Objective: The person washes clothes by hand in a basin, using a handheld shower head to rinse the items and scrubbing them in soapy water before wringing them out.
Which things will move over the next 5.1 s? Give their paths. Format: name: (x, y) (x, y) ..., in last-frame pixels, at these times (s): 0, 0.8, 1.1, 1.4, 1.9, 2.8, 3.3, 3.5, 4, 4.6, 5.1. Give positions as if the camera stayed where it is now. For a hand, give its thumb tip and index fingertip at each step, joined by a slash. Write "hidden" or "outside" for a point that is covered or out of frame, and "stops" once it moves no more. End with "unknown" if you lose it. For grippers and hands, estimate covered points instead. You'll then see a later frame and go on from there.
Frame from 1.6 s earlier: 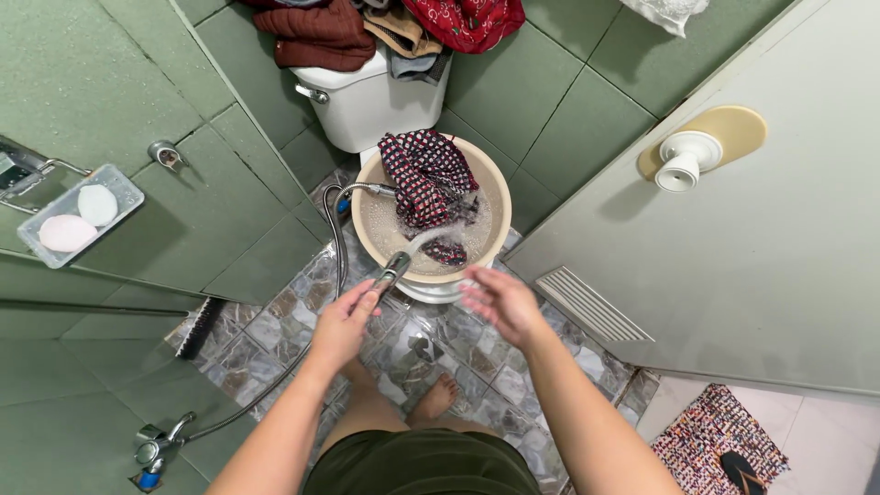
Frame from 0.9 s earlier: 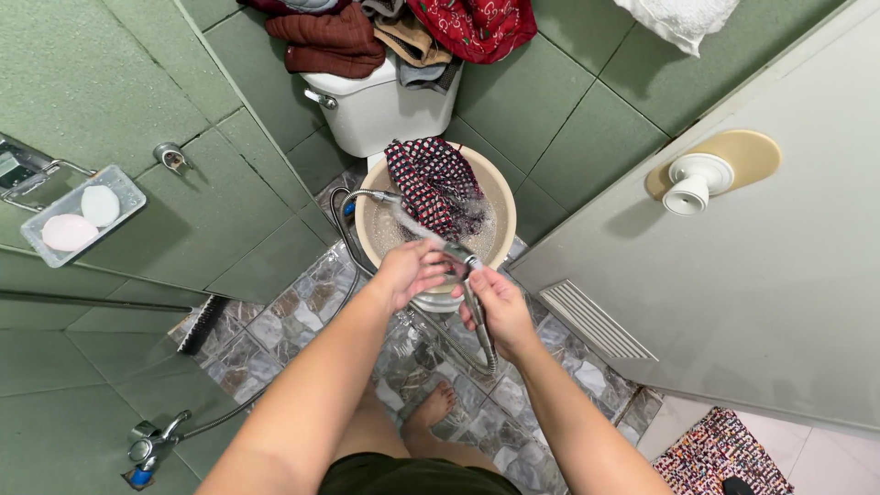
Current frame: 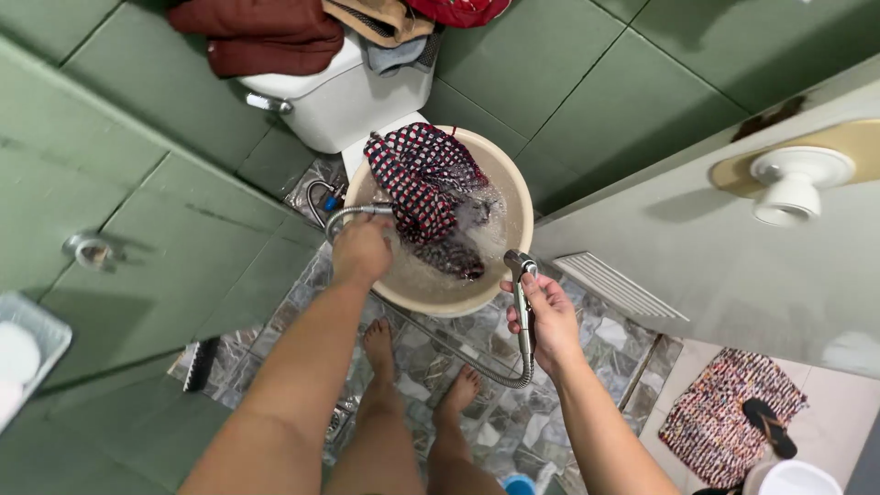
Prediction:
chrome handheld sprayer: (521, 281) (470, 261) (462, 261) (468, 253) (462, 256) (490, 303) (468, 376) (469, 417) (421, 332) (329, 362) (331, 353)
left hand: (387, 241)/(390, 226) (438, 176)/(447, 157) (405, 236)/(419, 198) (394, 220)/(404, 186) (401, 214)/(411, 184) (391, 275)/(397, 262) (399, 201)/(416, 197) (391, 197)/(401, 189) (399, 356)/(404, 328) (313, 400)/(321, 356) (310, 389)/(320, 349)
right hand: (530, 277)/(523, 279) (476, 265)/(470, 269) (470, 260)/(466, 262) (474, 256)/(470, 257) (469, 258)/(465, 259) (492, 317)/(485, 292) (492, 407)/(471, 360) (500, 444)/(469, 395) (415, 355)/(422, 334) (310, 383)/(327, 374) (411, 294)/(391, 301)

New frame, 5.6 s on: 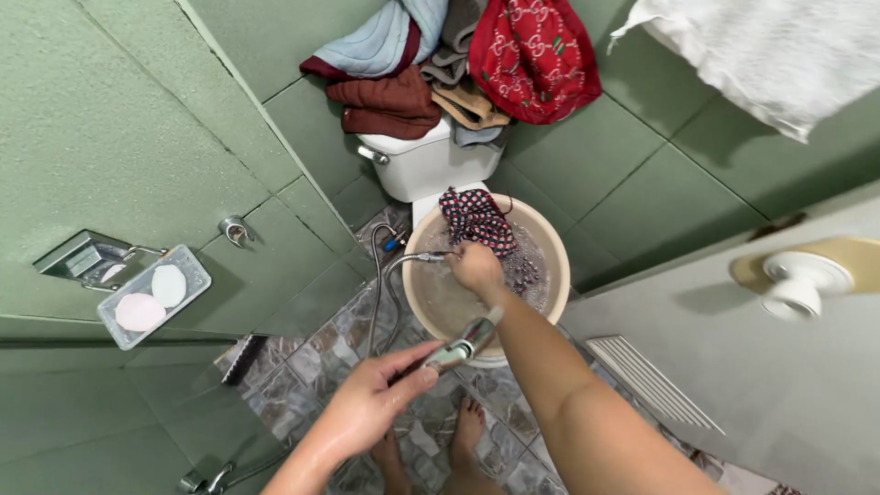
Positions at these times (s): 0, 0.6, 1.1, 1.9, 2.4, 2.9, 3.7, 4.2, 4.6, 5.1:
chrome handheld sprayer: (454, 352) (469, 330) (474, 324) (431, 309) (388, 300) (398, 298) (447, 357) (414, 351) (468, 358) (554, 397)
left hand: (431, 377)/(441, 348) (452, 353)/(461, 327) (455, 350)/(461, 325) (413, 335)/(415, 311) (372, 322)/(380, 300) (385, 323)/(391, 300) (426, 384)/(431, 359) (398, 377)/(402, 352) (463, 383)/(426, 333) (502, 300)/(516, 299)
right hand: (457, 253)/(457, 253) (455, 253)/(452, 250) (480, 227)/(472, 235) (560, 286)/(543, 279) (555, 321)/(541, 313) (587, 338)/(570, 329) (574, 362)/(557, 354) (535, 371)/(519, 362) (476, 367)/(461, 366) (566, 412)/(547, 421)

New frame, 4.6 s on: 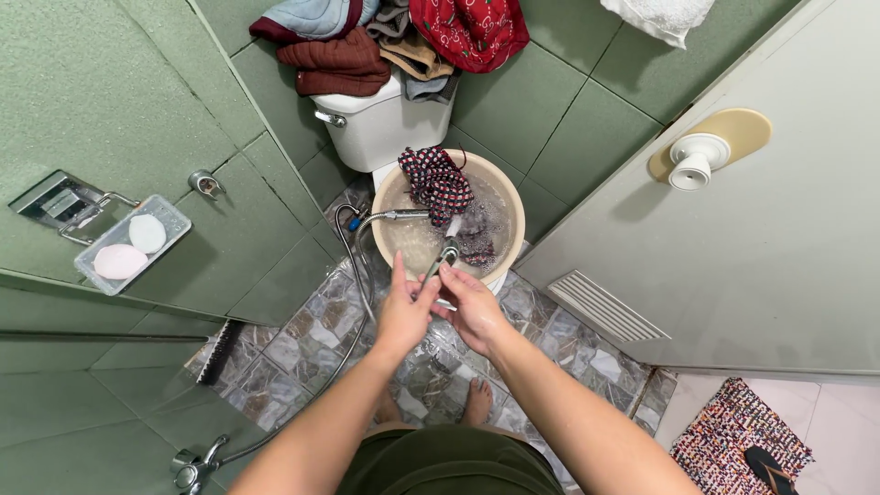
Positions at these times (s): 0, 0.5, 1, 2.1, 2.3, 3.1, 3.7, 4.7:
chrome handheld sprayer: (440, 264) (519, 276) (539, 317) (568, 269) (571, 254) (522, 214) (514, 207) (534, 292)
left hand: (438, 284)/(400, 253) (467, 227)/(481, 227) (461, 203)/(467, 206) (402, 286)/(410, 244) (356, 300)/(352, 268) (289, 305)/(293, 292) (275, 307)/(276, 294) (349, 269)/(352, 258)
right hand: (448, 268)/(435, 273) (530, 284)/(516, 300) (565, 322)/(537, 303) (578, 265)/(561, 267) (581, 248)/(564, 251) (536, 210)/(520, 212) (528, 199)/(512, 202) (550, 287)/(534, 293)

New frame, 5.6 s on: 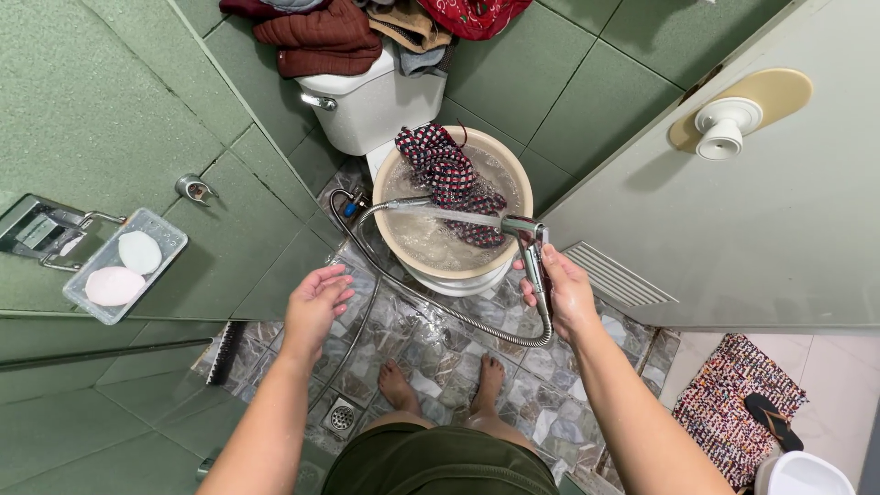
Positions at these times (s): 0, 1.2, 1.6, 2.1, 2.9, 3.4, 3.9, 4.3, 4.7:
chrome handheld sprayer: (531, 250) (546, 267) (589, 232) (536, 204) (537, 207) (545, 251) (501, 309) (475, 275) (479, 266)
left hand: (341, 281)/(342, 269) (346, 282)/(349, 269) (385, 286)/(385, 273) (382, 292)/(381, 272) (351, 300)/(350, 279) (317, 300)/(324, 277) (342, 306)/(356, 284) (302, 305)/(316, 284) (292, 302)/(305, 280)
right hand: (550, 250)/(527, 247) (561, 260)/(543, 263) (606, 235)/(589, 223) (558, 208)/(540, 199) (552, 206)/(533, 205) (555, 255)/(539, 252) (508, 318)/(503, 303) (482, 287)/(479, 270) (484, 272)/(477, 257)

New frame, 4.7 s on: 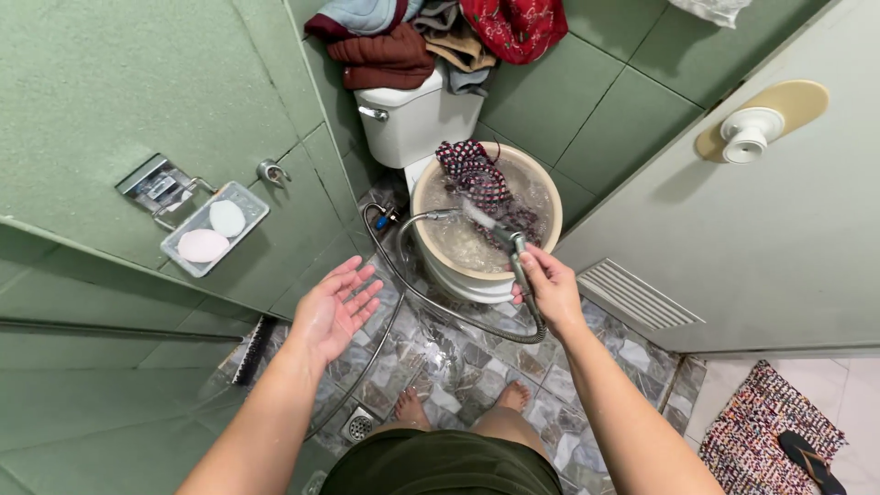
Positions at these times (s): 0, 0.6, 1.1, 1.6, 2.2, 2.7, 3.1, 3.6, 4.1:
chrome handheld sprayer: (517, 256) (588, 227) (570, 269) (584, 240) (529, 237) (402, 191) (250, 116) (234, 149) (234, 149)
left hand: (349, 276)/(358, 260) (416, 275)/(419, 258) (469, 298)/(466, 282) (458, 308)/(456, 292) (403, 287)/(404, 274) (310, 278)/(314, 266) (281, 276)/(289, 266) (347, 282)/(352, 275) (452, 207)/(451, 195)
right hand: (527, 256)/(518, 244) (597, 231)/(584, 220) (587, 269)/(571, 262) (591, 235)/(576, 229) (531, 234)/(527, 229) (399, 216)/(401, 200) (259, 148)/(244, 119) (375, 197)/(375, 177) (467, 183)/(483, 157)

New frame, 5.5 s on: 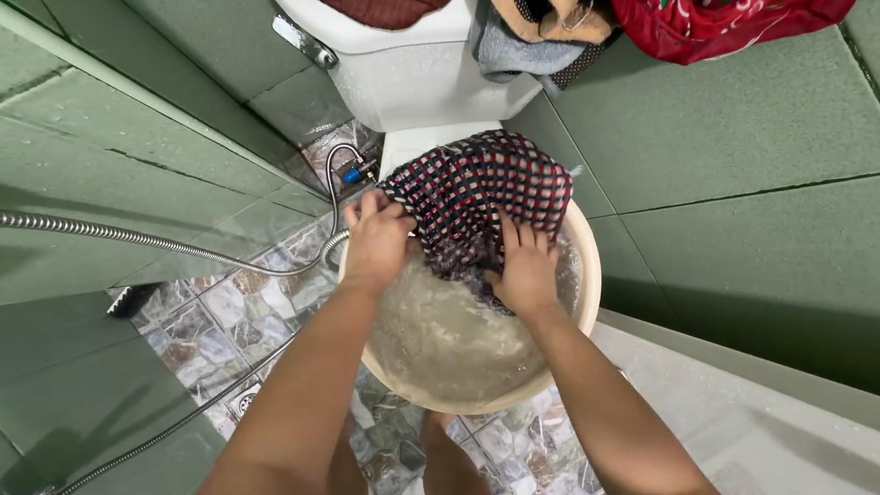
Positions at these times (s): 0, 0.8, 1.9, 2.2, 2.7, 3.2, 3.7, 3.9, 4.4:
dark checkered cloth: (476, 199) (471, 216) (495, 216) stops
light blue and maroon quilted cloth: outside outside outside outside outside outside (518, 242) (495, 287) (480, 278)
red patterned cloth: (726, 26) (726, 26) outside outside outside outside outside outside hidden
left hand: (411, 248)/(412, 232) (415, 228)/(416, 190) (509, 57)/(507, 23) (420, 49)/(416, 21) outside outside (376, 231)/(361, 248) (445, 300)/(413, 293) (439, 277)/(431, 253)
right hand: (494, 282)/(507, 212) (510, 219)/(518, 202) outside outside outside outside (616, 326)/(626, 284) (576, 328)/(578, 301) (476, 299)/(520, 248)

